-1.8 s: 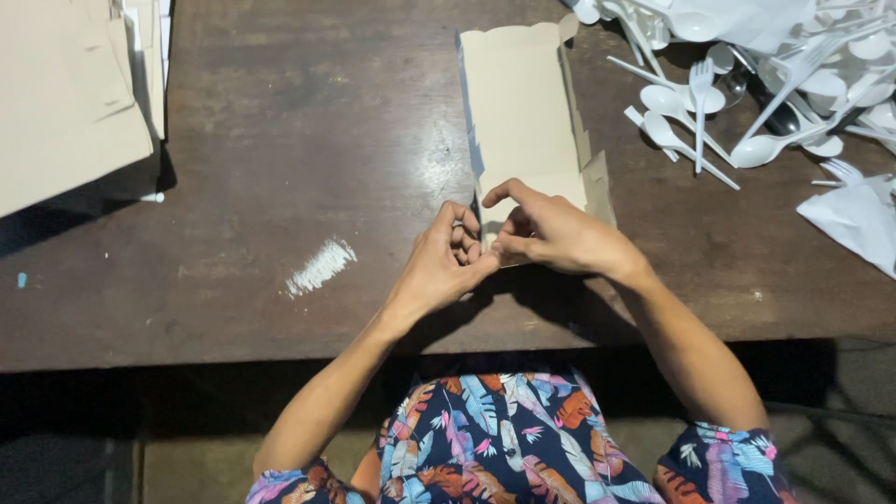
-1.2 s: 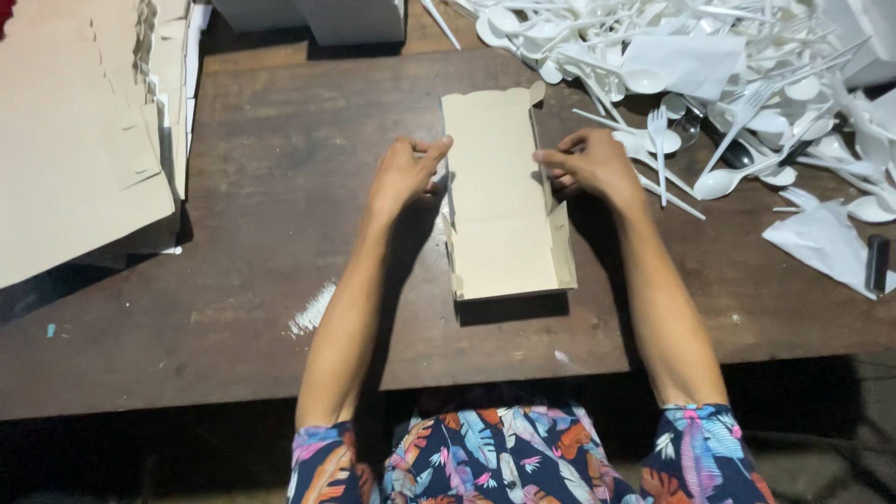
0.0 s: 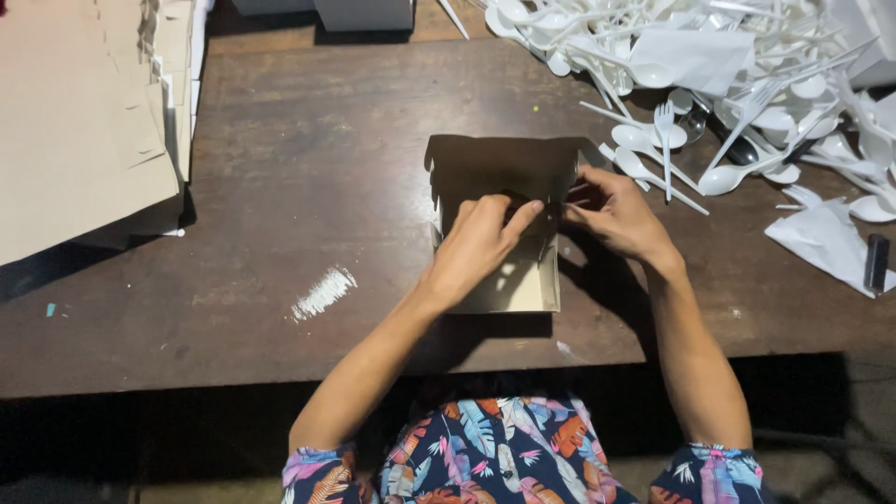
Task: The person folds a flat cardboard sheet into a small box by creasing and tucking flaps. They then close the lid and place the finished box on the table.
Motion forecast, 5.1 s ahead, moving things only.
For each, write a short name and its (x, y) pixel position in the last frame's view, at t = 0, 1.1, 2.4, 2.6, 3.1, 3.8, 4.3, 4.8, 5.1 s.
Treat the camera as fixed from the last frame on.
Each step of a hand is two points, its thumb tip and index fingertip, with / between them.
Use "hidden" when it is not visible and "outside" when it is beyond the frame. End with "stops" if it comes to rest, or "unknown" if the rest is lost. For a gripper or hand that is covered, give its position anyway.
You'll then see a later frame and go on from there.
white and tan cardboard box: (498, 221) (500, 227) (504, 226) (501, 232) (500, 222) (496, 253) (493, 250) (506, 226) (504, 209)
left hand: (534, 206)/(509, 236) (543, 251)/(512, 263) (552, 246)/(541, 255) (550, 254)/(526, 272) (538, 242)/(522, 251) (540, 290)/(518, 286) (435, 233)/(432, 182) (453, 194)/(458, 183) (447, 173)/(452, 191)
right hand: (547, 211)/(549, 186) (559, 242)/(562, 217) (563, 241)/(569, 215) (570, 242)/(568, 222) (567, 243)/(563, 227) (563, 246)/(571, 212) (498, 306)/(484, 274) (442, 221)/(450, 233) (447, 235)/(451, 226)

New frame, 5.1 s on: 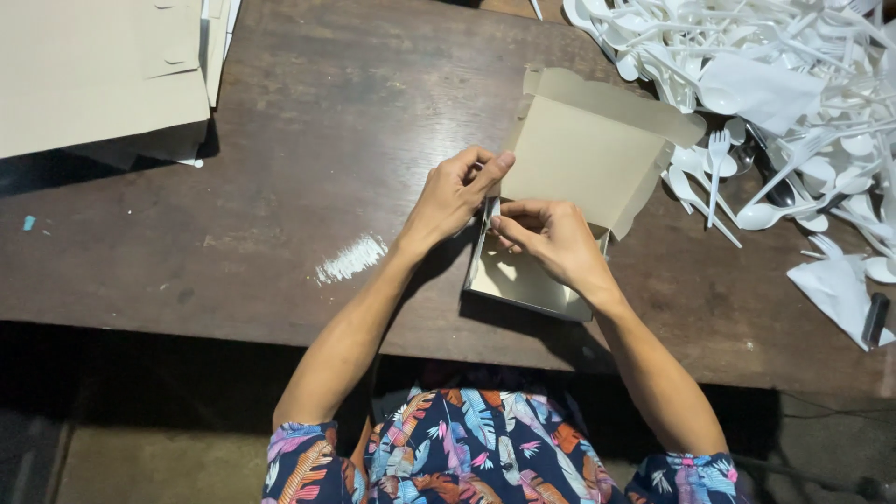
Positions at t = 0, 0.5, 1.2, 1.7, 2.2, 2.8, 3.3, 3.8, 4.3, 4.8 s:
white and tan cardboard box: (557, 207) (557, 215) (554, 212) (555, 210) (549, 225) (550, 224) (555, 223) (539, 232) (544, 248) (545, 235)
left hand: (510, 159)/(503, 178) (487, 219)/(484, 216) (491, 212)/(481, 231) (484, 197)/(477, 205) (481, 196)/(483, 190) (494, 238)/(498, 183) (497, 236)/(511, 194) (483, 223)/(501, 173) (476, 202)/(435, 173) (681, 244)/(644, 228)
right hand: (493, 223)/(494, 214) (494, 222)/(490, 213) (504, 210)/(490, 213) (498, 215)/(491, 214) (502, 221)/(492, 222) (498, 212)/(495, 214) (497, 217)/(487, 215) (519, 242)/(521, 251) (615, 227)/(655, 232) (628, 223)/(640, 223)

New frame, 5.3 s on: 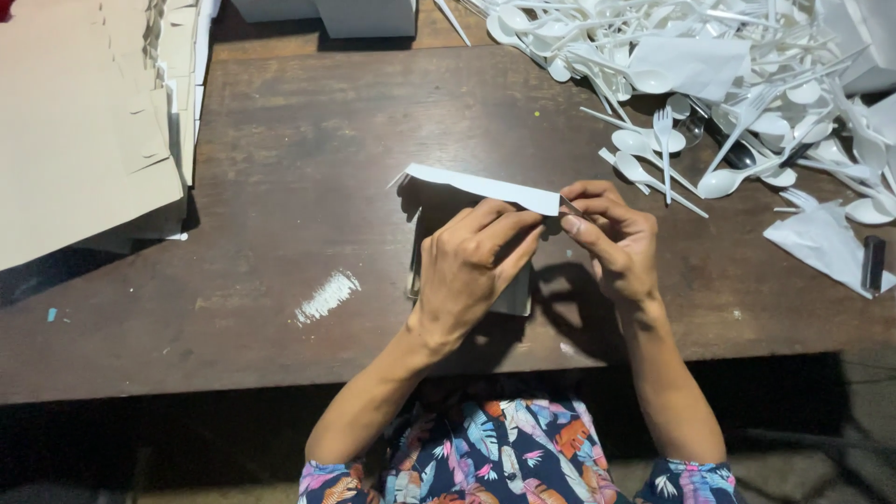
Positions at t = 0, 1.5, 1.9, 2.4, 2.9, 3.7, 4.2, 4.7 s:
white and tan cardboard box: (477, 235) (465, 238) (469, 215) (522, 224) (513, 235) (509, 227) (515, 223) (517, 227)
left hand: (539, 230)/(538, 221) (536, 234)/(530, 229) (523, 234)/(517, 217) (467, 225)/(418, 191) (468, 218)/(453, 219) (456, 214)/(455, 202) (466, 221)/(463, 213) (464, 223)/(459, 219)
right hand: (566, 218)/(562, 213) (550, 238)/(551, 222) (534, 253)/(552, 228) (601, 185)/(614, 162) (453, 229)/(479, 225) (488, 208)/(491, 206) (488, 224)/(486, 220) (482, 229)/(481, 219)

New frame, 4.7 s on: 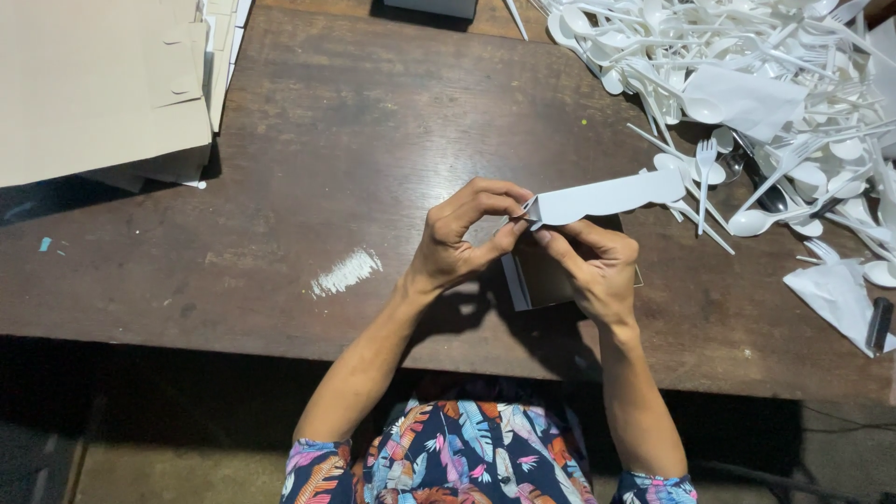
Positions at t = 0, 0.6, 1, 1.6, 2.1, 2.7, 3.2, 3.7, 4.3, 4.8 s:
white and tan cardboard box: (578, 234) (584, 232) (579, 221) (562, 229) (553, 237) (541, 236) (544, 228) (552, 204) (559, 194) (555, 191)
left hand: (527, 221)/(523, 216) (527, 231)/(534, 220) (536, 234)/(538, 184) (513, 223)/(526, 184) (489, 228)/(518, 204) (473, 261)/(497, 221) (484, 270)/(509, 193) (490, 243)/(503, 177) (516, 239)/(523, 193) (501, 241)/(515, 199)
right hand: (536, 230)/(537, 219) (549, 227)/(552, 217) (545, 227)/(547, 215) (632, 226)/(663, 188) (605, 232)/(605, 197) (601, 284)/(627, 210) (597, 283)/(612, 217) (597, 258)/(625, 191) (604, 246)/(624, 199) (606, 240)/(621, 211)

